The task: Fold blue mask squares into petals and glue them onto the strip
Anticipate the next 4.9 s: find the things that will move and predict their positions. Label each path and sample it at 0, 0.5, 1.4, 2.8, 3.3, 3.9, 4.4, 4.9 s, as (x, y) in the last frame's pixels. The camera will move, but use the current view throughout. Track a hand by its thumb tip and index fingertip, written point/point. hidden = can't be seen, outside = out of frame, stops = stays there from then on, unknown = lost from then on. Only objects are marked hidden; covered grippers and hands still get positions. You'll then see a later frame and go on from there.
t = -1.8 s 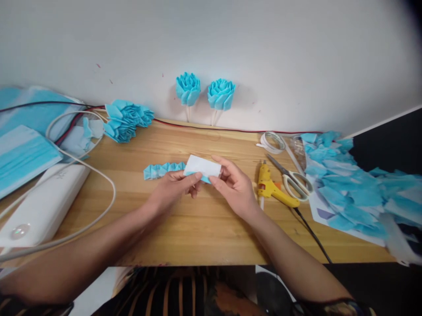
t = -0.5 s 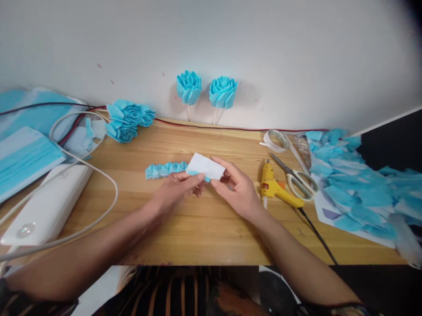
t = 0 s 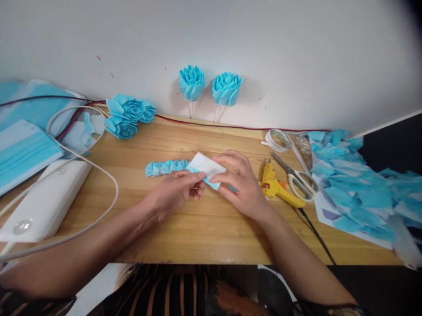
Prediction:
blue and white mask square petal: (206, 169) (206, 171) (211, 172) (217, 186) (208, 168) (209, 171) (211, 169) (206, 169)
left hand: (209, 173)/(202, 184) (212, 180)/(203, 193) (209, 180)/(202, 198) (213, 188)/(209, 192) (205, 174)/(200, 181) (205, 171)/(202, 182) (207, 170)/(205, 182) (207, 175)/(203, 185)
right hand: (218, 181)/(210, 181) (214, 179)/(215, 180) (216, 178)/(213, 158) (214, 180)/(210, 157) (222, 174)/(221, 168) (216, 180)/(217, 182) stops

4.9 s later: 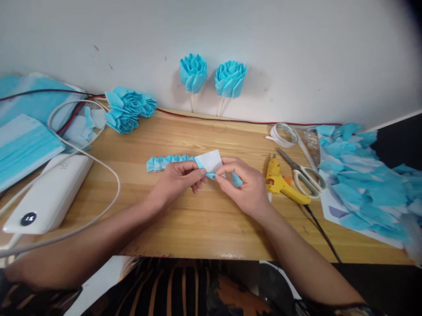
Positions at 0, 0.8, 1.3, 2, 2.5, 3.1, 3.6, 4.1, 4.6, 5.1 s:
blue and white mask square petal: (208, 163) (210, 165) (216, 177) (216, 179) (217, 182) (211, 167) (208, 167) (208, 163) stops
left hand: (209, 170)/(205, 180) (212, 172)/(204, 179) (212, 176)/(206, 183) (213, 182)/(208, 187) (212, 185)/(207, 190) (212, 171)/(205, 179) (208, 166)/(204, 175) (207, 166)/(205, 172) (207, 166)/(202, 173) (210, 171)/(205, 176)
right hand: (218, 175)/(217, 178) (218, 173)/(219, 164) (215, 180)/(211, 153) (218, 176)/(210, 161) (225, 166)/(212, 167) (219, 175)/(218, 173) (215, 177)/(213, 181) (216, 173)/(214, 176) (216, 173)/(217, 170) (218, 171)/(216, 165)

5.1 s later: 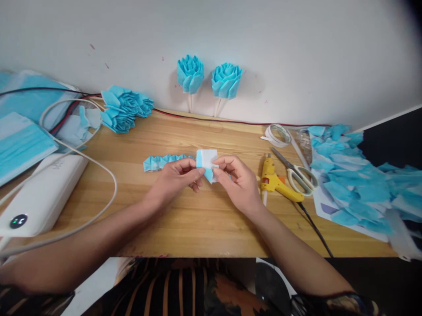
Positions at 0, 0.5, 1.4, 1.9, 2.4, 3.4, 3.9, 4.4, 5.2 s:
blue and white mask square petal: (207, 163) (206, 163) (213, 176) (211, 183) (210, 182) (208, 177) (207, 174) (211, 174) (213, 174)
left hand: (207, 169)/(202, 175) (205, 167)/(200, 174) (211, 180)/(204, 190) (210, 180)/(202, 190) (212, 175)/(202, 188) (205, 169)/(200, 183) (204, 168)/(200, 181) (208, 170)/(203, 182) (208, 169)/(204, 183)
right hand: (215, 170)/(213, 164) (220, 164)/(219, 150) (217, 169)/(212, 154) (218, 173)/(213, 173) (222, 173)/(209, 174) (213, 174)/(208, 161) (206, 180)/(204, 163) (211, 179)/(206, 162) (212, 178)/(208, 163)

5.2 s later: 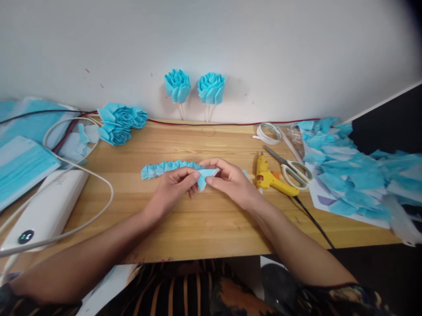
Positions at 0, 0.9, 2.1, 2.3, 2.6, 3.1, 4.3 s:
yellow hot glue gun: (266, 176) (266, 176) (271, 178) (267, 175) (308, 180) (251, 190) (246, 202)
left hand: (200, 172)/(199, 185) (196, 169)/(200, 180) (195, 168)/(192, 178) (195, 168)/(191, 178) (194, 166)/(189, 175) (196, 167)/(193, 176) (195, 165)/(193, 174)
right hand: (206, 180)/(201, 166) (208, 184)/(200, 165) (286, 189)/(269, 165) (282, 189)/(265, 166) (285, 183)/(283, 158) (239, 194)/(233, 170) (233, 210)/(229, 181)

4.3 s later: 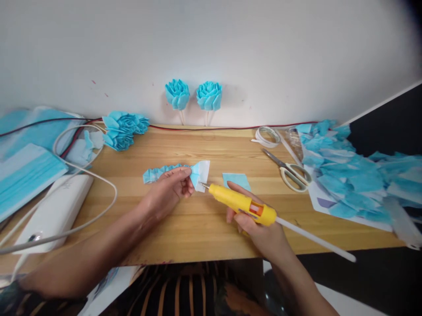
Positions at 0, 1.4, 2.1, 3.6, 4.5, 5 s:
blue and white mask square petal: (200, 175) (201, 178) (203, 181) (204, 182) (203, 179) (205, 177)
yellow hot glue gun: (243, 205) (264, 205) hidden (272, 186) stops
left hand: (194, 169)/(193, 178) (195, 171)/(192, 180) (197, 175)/(193, 182) (199, 176)/(196, 186) (198, 174)/(197, 184) (197, 171)/(199, 184)
right hand: (231, 213)/(227, 184) (250, 212)/(251, 179) unknown

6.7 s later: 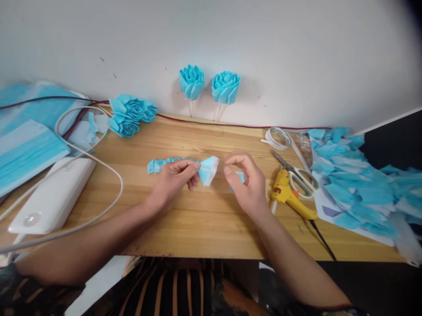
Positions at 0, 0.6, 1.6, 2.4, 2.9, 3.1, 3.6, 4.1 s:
left hand: (202, 164)/(200, 178) (203, 167)/(201, 179) (205, 172)/(201, 184) (215, 178)/(208, 177) (209, 175)/(204, 178) (210, 178)/(205, 180) (209, 175)/(204, 177) (211, 174)/(209, 178)
right hand: (225, 168)/(225, 166) (216, 173)/(215, 175) (212, 176)/(214, 148) (212, 177)/(215, 148) (223, 166)/(222, 145) (217, 170)/(216, 148) (220, 168)/(217, 149) (213, 179)/(211, 153)

